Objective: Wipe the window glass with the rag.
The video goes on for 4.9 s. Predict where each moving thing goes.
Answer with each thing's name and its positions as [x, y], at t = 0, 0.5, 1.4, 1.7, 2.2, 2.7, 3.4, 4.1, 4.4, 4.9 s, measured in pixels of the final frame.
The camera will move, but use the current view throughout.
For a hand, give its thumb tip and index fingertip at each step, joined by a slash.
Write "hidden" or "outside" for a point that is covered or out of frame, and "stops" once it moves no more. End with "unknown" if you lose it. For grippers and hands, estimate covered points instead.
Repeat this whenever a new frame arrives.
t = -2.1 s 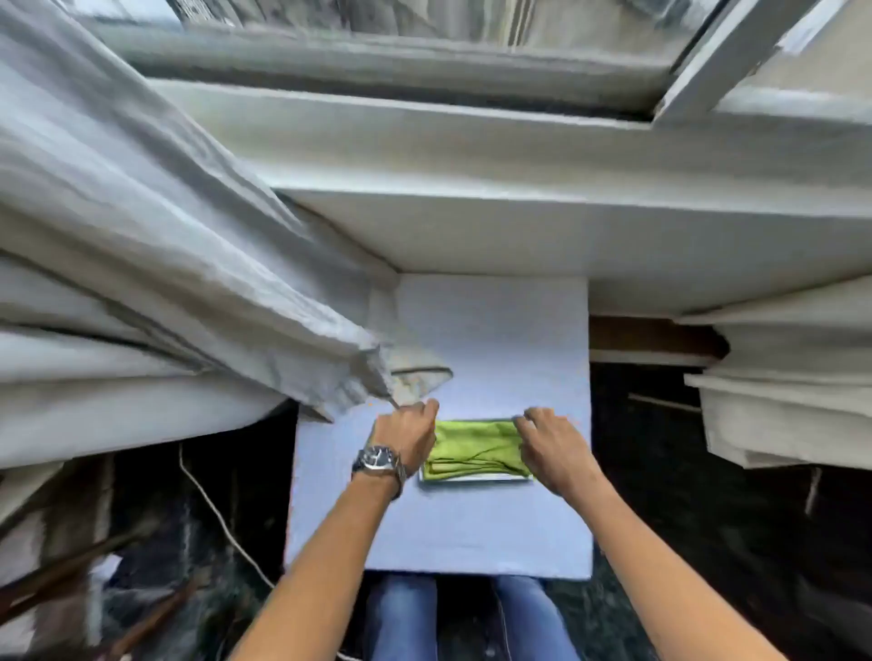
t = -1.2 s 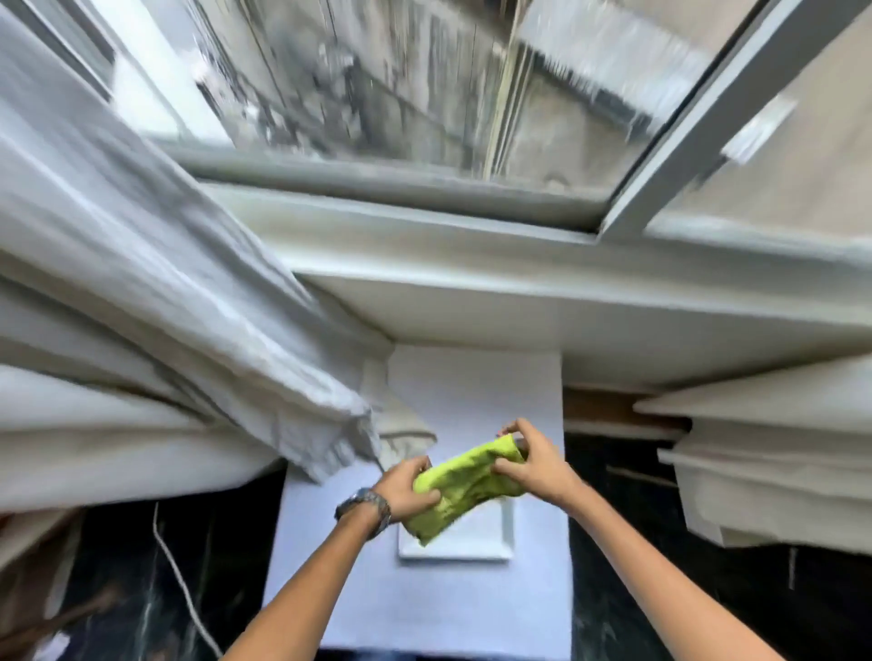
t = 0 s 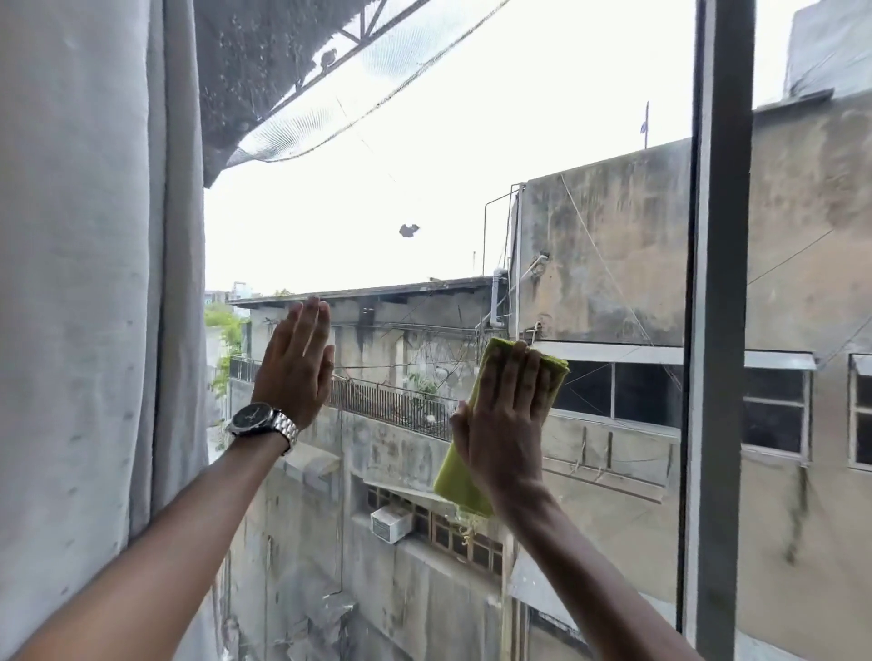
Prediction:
folded lime green rag: [499, 425] [438, 324] [412, 367] [444, 445] [440, 442] [433, 411] [467, 330] [479, 338] [465, 355] [473, 360]
left hand: [327, 350]/[318, 308] [315, 351]/[305, 311] [314, 355]/[305, 315] [312, 354]/[304, 314] [315, 355]/[304, 315] [317, 354]/[304, 314] [350, 379]/[331, 336] stops
right hand: [460, 403]/[499, 356] [397, 306]/[416, 260] [374, 358]/[370, 310] [405, 443]/[390, 396] [400, 440]/[388, 391] [397, 406]/[393, 356] [438, 317]/[447, 265] [435, 317]/[454, 272] [422, 341]/[436, 295] [438, 336]/[452, 294]

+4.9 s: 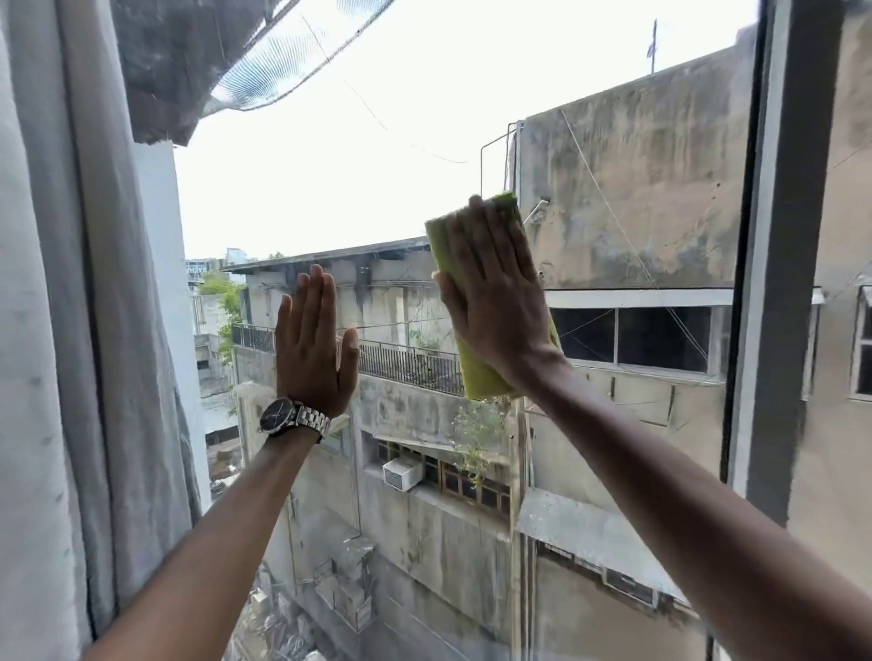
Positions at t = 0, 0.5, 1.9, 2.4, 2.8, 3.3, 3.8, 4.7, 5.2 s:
folded lime green rag: [490, 296] [512, 469] [479, 354] [597, 381] [509, 289] [456, 301] [571, 324] [550, 356] [451, 258]
right hand: [448, 269]/[462, 218] [466, 454]/[456, 407] [432, 355]/[435, 300] [535, 372]/[566, 306] [447, 280]/[482, 211] [385, 325]/[391, 244] [503, 347]/[518, 259] [497, 363]/[473, 315] [406, 243]/[430, 192]

